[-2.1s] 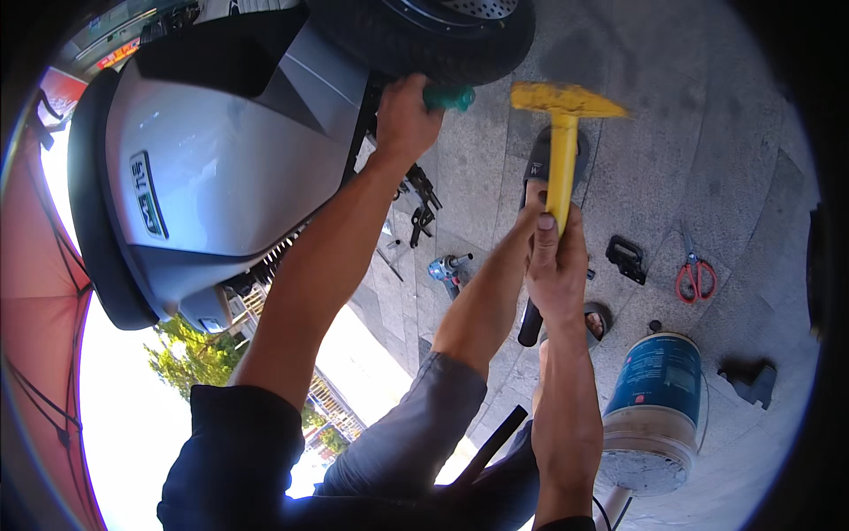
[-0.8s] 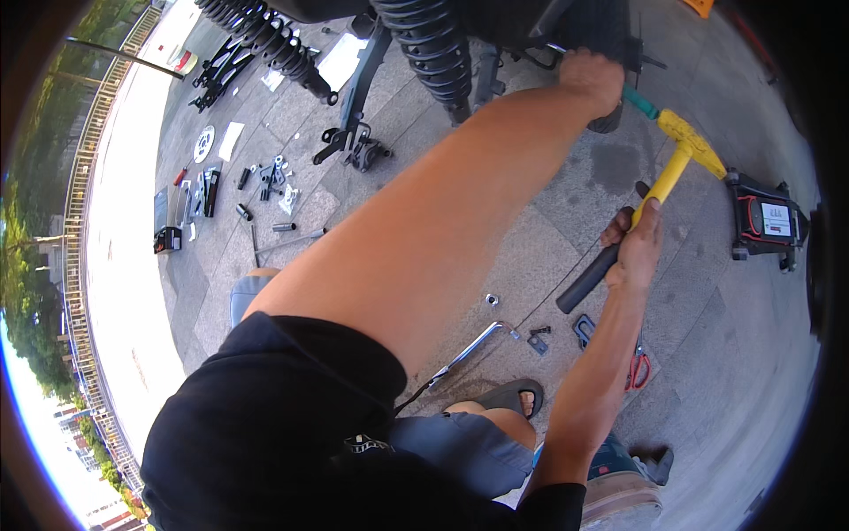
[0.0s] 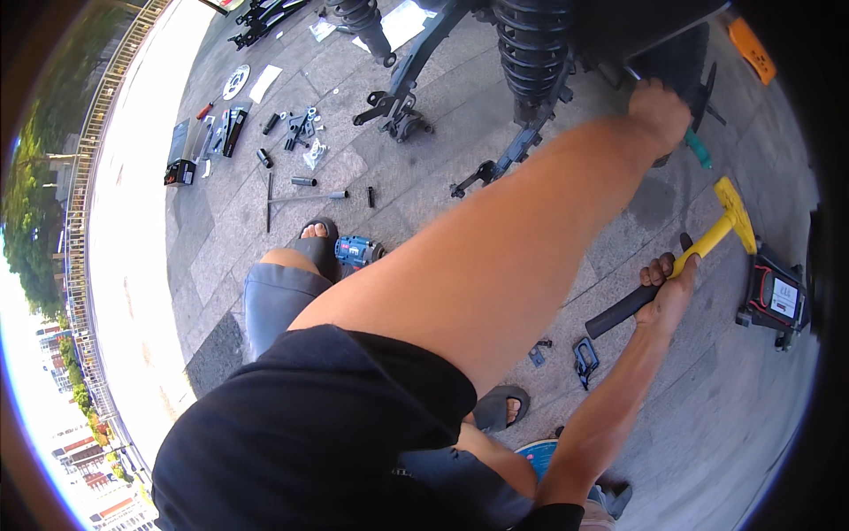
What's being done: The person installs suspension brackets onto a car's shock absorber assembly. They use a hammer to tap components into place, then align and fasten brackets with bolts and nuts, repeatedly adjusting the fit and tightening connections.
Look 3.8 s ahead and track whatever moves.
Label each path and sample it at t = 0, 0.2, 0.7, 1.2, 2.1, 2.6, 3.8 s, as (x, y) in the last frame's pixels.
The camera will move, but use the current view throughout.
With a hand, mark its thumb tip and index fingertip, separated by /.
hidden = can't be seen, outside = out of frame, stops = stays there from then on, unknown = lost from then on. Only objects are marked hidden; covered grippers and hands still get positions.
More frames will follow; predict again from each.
yellow hammer with black grip: (692, 255) (693, 248) (699, 262) (682, 245) (675, 221) (661, 296) (635, 308)
green-handled screwdriver: (685, 133) (681, 131) (674, 126) (664, 110) (655, 96) (655, 105) (542, 271)
black U-shaped swingarm bracket: (424, 46) (424, 46) hidden hidden hidden hidden (466, 2)
left hand: (669, 125)/(670, 117) (668, 124)/(667, 116) (668, 119)/(674, 109) (655, 108)/(666, 100) (647, 92)/(651, 81) (650, 111)/(663, 104) (357, 110)/(362, 118)
right hand: (695, 254)/(680, 236) (695, 249)/(679, 231) (701, 258)/(687, 236) (687, 242)/(671, 229) (678, 215)/(660, 203) (662, 292)/(647, 280) (545, 158)/(567, 161)

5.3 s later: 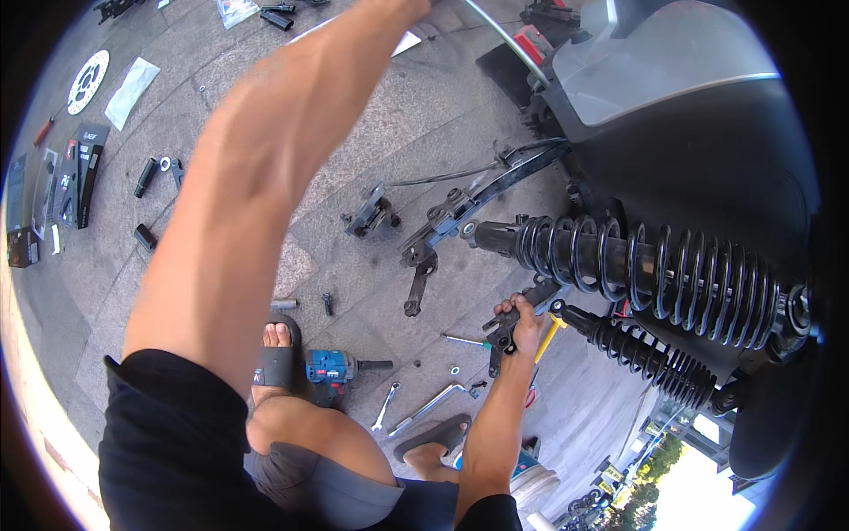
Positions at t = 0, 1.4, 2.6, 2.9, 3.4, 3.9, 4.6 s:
black U-shaped swingarm bracket: (511, 199) (544, 223) (510, 207) (509, 208) (500, 198) (487, 184) (492, 192)
long silver pivot bolt: (501, 35) (324, 144) stops
left hand: outside (469, 151)/(463, 149) (481, 133)/(483, 141) (479, 134)/(478, 148) (463, 93)/(461, 120) (455, 106)/(442, 110) (513, 102)/(479, 124)
right hand: (517, 298)/(523, 292) (501, 282)/(503, 281) (504, 276)/(504, 276) (499, 276)/(498, 277) (494, 268)/(490, 268) (469, 253)/(462, 254) (476, 249)/(466, 253)

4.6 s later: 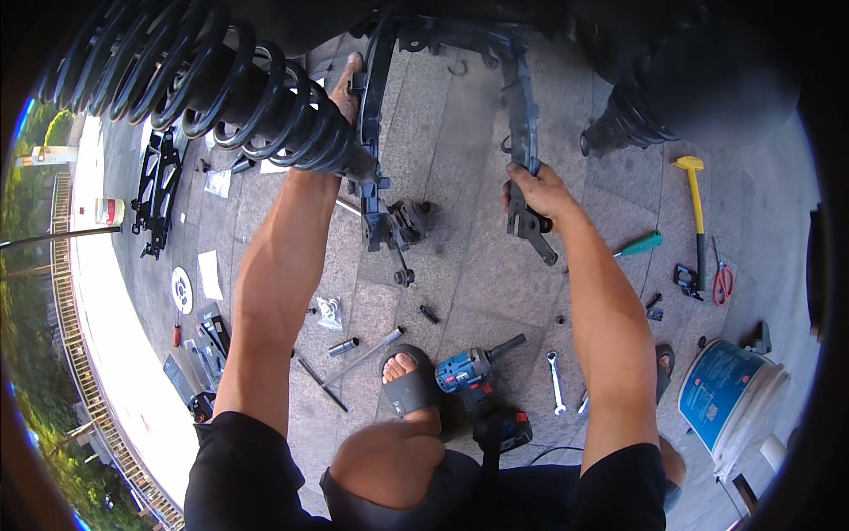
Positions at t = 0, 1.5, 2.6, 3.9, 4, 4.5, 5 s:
black U-shaped swingarm bracket: (448, 113) (442, 127) (414, 152) (410, 147) (410, 148) (409, 148) (426, 149)
left hand: (352, 53)/(359, 92) (381, 84)/(398, 81) (400, 72)/(435, 86) (388, 83)/(410, 88) (385, 83)/(410, 88) (376, 80)/(410, 93) (394, 82)/(425, 94)
right hand: (510, 168)/(509, 179) (410, 7)/outside (389, 124)/(410, 112) (383, 124)/(422, 118) (383, 122)/(422, 118) (385, 123)/(416, 118) (393, 114)/(431, 92)

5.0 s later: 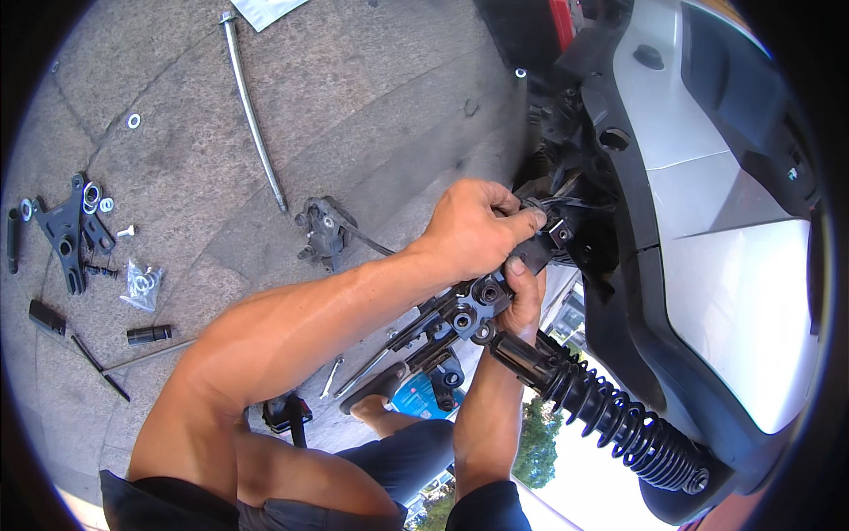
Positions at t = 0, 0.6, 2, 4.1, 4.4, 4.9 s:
black U-shaped swingarm bracket: (488, 281) (488, 278) (502, 300) (491, 277) (491, 291) (495, 291)
left hand: (539, 218)/(515, 219) (521, 197)/(516, 220) (525, 217)/(532, 224) (528, 198)/(525, 207) (511, 228)/(516, 207) (517, 228)/(526, 200)
right hand: (523, 261)/(514, 215) (510, 264)/(485, 235) (533, 289)/(504, 258) (514, 266)/(494, 231) (519, 272)/(507, 213) (519, 272)/(511, 223)

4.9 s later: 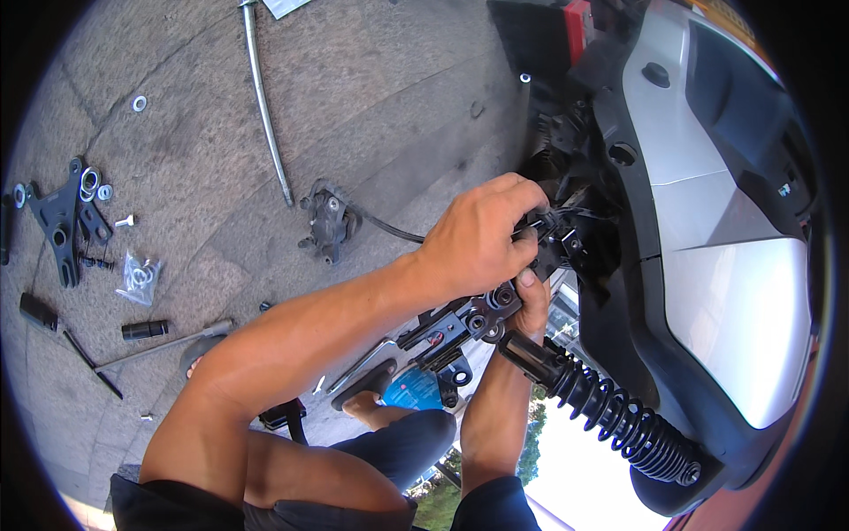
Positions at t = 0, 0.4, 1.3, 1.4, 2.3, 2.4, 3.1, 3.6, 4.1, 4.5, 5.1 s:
black U-shaped swingarm bracket: (500, 292) (499, 286) (493, 285) (492, 289) (504, 293) (505, 295) (503, 292) (497, 280) (497, 274) (486, 259) (463, 186)
brake caliper with black hose: (328, 220) (328, 217) (332, 222) (330, 220) (331, 226) (329, 225) (330, 225) (329, 224) (328, 222) (331, 221) (342, 232)
left hand: (526, 232)/(537, 206) (525, 226)/(543, 204) (522, 229)/(546, 212) (520, 233)/(543, 217) (533, 214)/(537, 219) (533, 217)/(537, 222) (530, 221)/(538, 221) (528, 215)/(534, 204) (531, 208)/(531, 197) (534, 211)/(526, 186) (529, 166)/(523, 144)
right hand: (526, 274)/(516, 226) (523, 272)/(513, 223) (515, 264)/(511, 216) (513, 265)/(509, 218) (532, 286)/(511, 256) (531, 288)/(510, 257) (530, 281)/(507, 255) (528, 270)/(508, 236) (550, 279)/(522, 234) (506, 260)/(493, 254) (441, 216)/(435, 214)

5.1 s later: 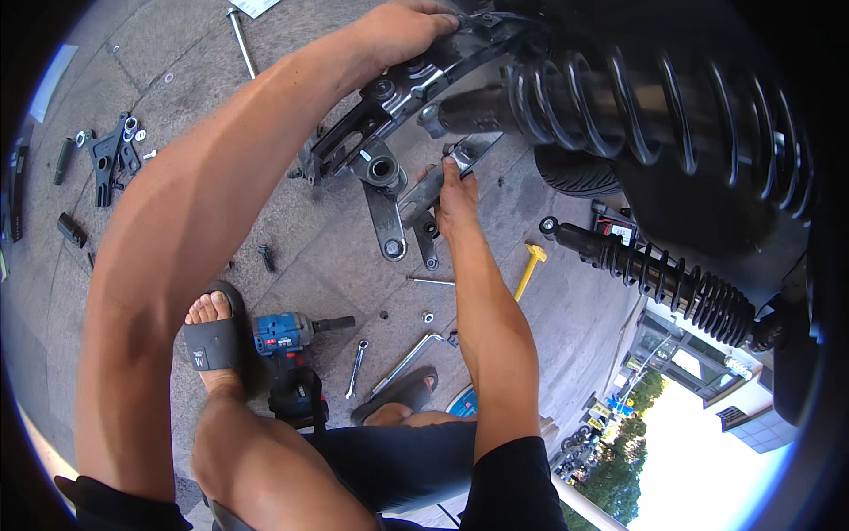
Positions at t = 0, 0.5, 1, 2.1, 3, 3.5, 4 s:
black U-shaped swingarm bracket: (438, 100) (461, 106) (450, 102) (453, 99) (452, 90) stops
small black bushing: hidden (498, 162) (549, 40) (541, 37) (515, 38) stops
left hand: (451, 25)/(452, 25) (446, 37)/(432, 31) (449, 34)/(432, 33) (445, 25)/(425, 33) (416, 14)/(409, 28) stops
right hand: (447, 158)/(442, 161) (494, 148)/(507, 152) (547, 28)/(552, 26) (536, 24)/(544, 24) (517, 25)/(537, 25) (509, 25)/(535, 18) (505, 25)/(533, 20)

